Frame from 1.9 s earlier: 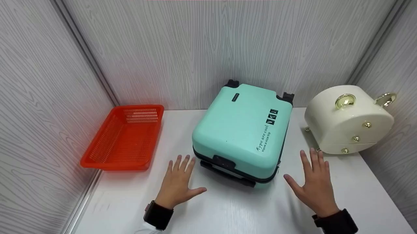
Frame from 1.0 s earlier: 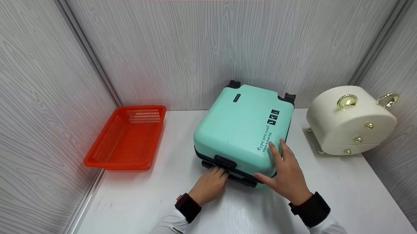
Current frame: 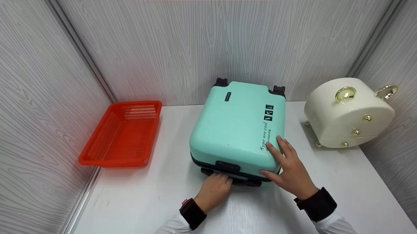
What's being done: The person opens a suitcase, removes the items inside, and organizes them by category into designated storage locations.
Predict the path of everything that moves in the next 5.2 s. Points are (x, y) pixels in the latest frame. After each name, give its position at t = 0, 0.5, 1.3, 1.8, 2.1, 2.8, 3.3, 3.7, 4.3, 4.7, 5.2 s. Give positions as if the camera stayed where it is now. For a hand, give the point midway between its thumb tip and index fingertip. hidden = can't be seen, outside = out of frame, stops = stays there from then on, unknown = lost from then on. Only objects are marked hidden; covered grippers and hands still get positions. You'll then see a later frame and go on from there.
left hand: (226, 179) (232, 179) (234, 169) (226, 168) (226, 168) (230, 169) (230, 169) (230, 169) (238, 171) (244, 172) (242, 170)
right hand: (261, 155) (265, 152) (286, 134) (282, 147) (282, 147) (284, 161) (269, 175) (249, 170) (249, 165) (254, 146) (251, 142)

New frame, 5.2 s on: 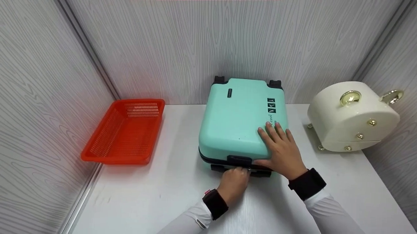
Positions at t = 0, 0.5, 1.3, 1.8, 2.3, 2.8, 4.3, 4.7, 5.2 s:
left hand: (244, 171) (237, 172) (200, 166) (191, 155) (193, 140) (196, 128) (208, 121) (210, 131) (218, 151)
right hand: (254, 143) (254, 144) (254, 144) (254, 144) (253, 144) (253, 144) (281, 143) (286, 136) (290, 124)

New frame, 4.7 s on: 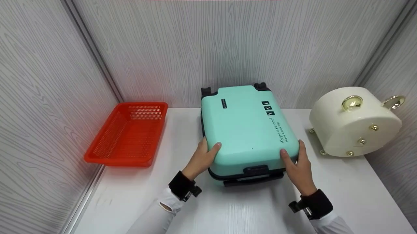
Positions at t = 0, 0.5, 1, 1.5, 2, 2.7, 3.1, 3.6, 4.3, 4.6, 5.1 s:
left hand: (213, 134) (220, 154) (203, 129) (191, 109) (194, 111) (205, 137) (210, 149) (200, 132) (203, 143) (212, 151) (226, 159)
right hand: (288, 140) (291, 128) (293, 138) (268, 166) (266, 168) (292, 147) (293, 138) (289, 148) (288, 143) (292, 136) (295, 130)

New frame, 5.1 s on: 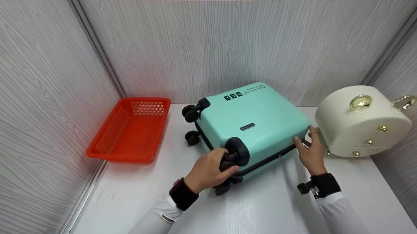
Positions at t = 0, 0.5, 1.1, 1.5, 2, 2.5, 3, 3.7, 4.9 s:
left hand: (229, 157) (223, 130) (221, 135) (221, 134) (221, 134) (202, 111) (190, 106) (193, 119) (214, 132)
right hand: (300, 129) (279, 153) (271, 162) (244, 180) (232, 181) (229, 170) (216, 159) (248, 155) (294, 144)

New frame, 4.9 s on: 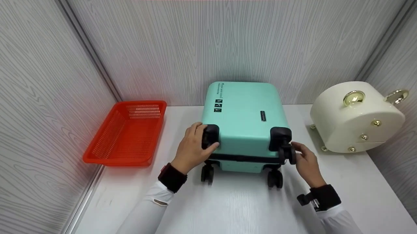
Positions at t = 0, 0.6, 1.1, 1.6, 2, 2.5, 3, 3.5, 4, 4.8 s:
left hand: (210, 133) (218, 129) (218, 128) (218, 129) (218, 129) (218, 148) (219, 164) (220, 161) (217, 166) (193, 161)
right hand: (289, 142) (285, 164) (258, 169) (227, 165) (221, 164) (250, 145) (274, 137) stops

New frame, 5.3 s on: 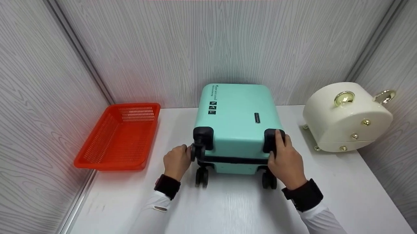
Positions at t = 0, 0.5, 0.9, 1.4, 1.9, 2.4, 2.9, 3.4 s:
mint green suitcase: (238, 130) (238, 129) (238, 129) (238, 129) (238, 129) (236, 128) (233, 123) (227, 119)
left hand: (185, 149) (186, 146) (188, 122) (201, 113) (206, 116) (203, 116) (195, 115) (180, 116)
right hand: (272, 138) (270, 135) (281, 118) (273, 115) (266, 120) (264, 116) (264, 94) (246, 80)

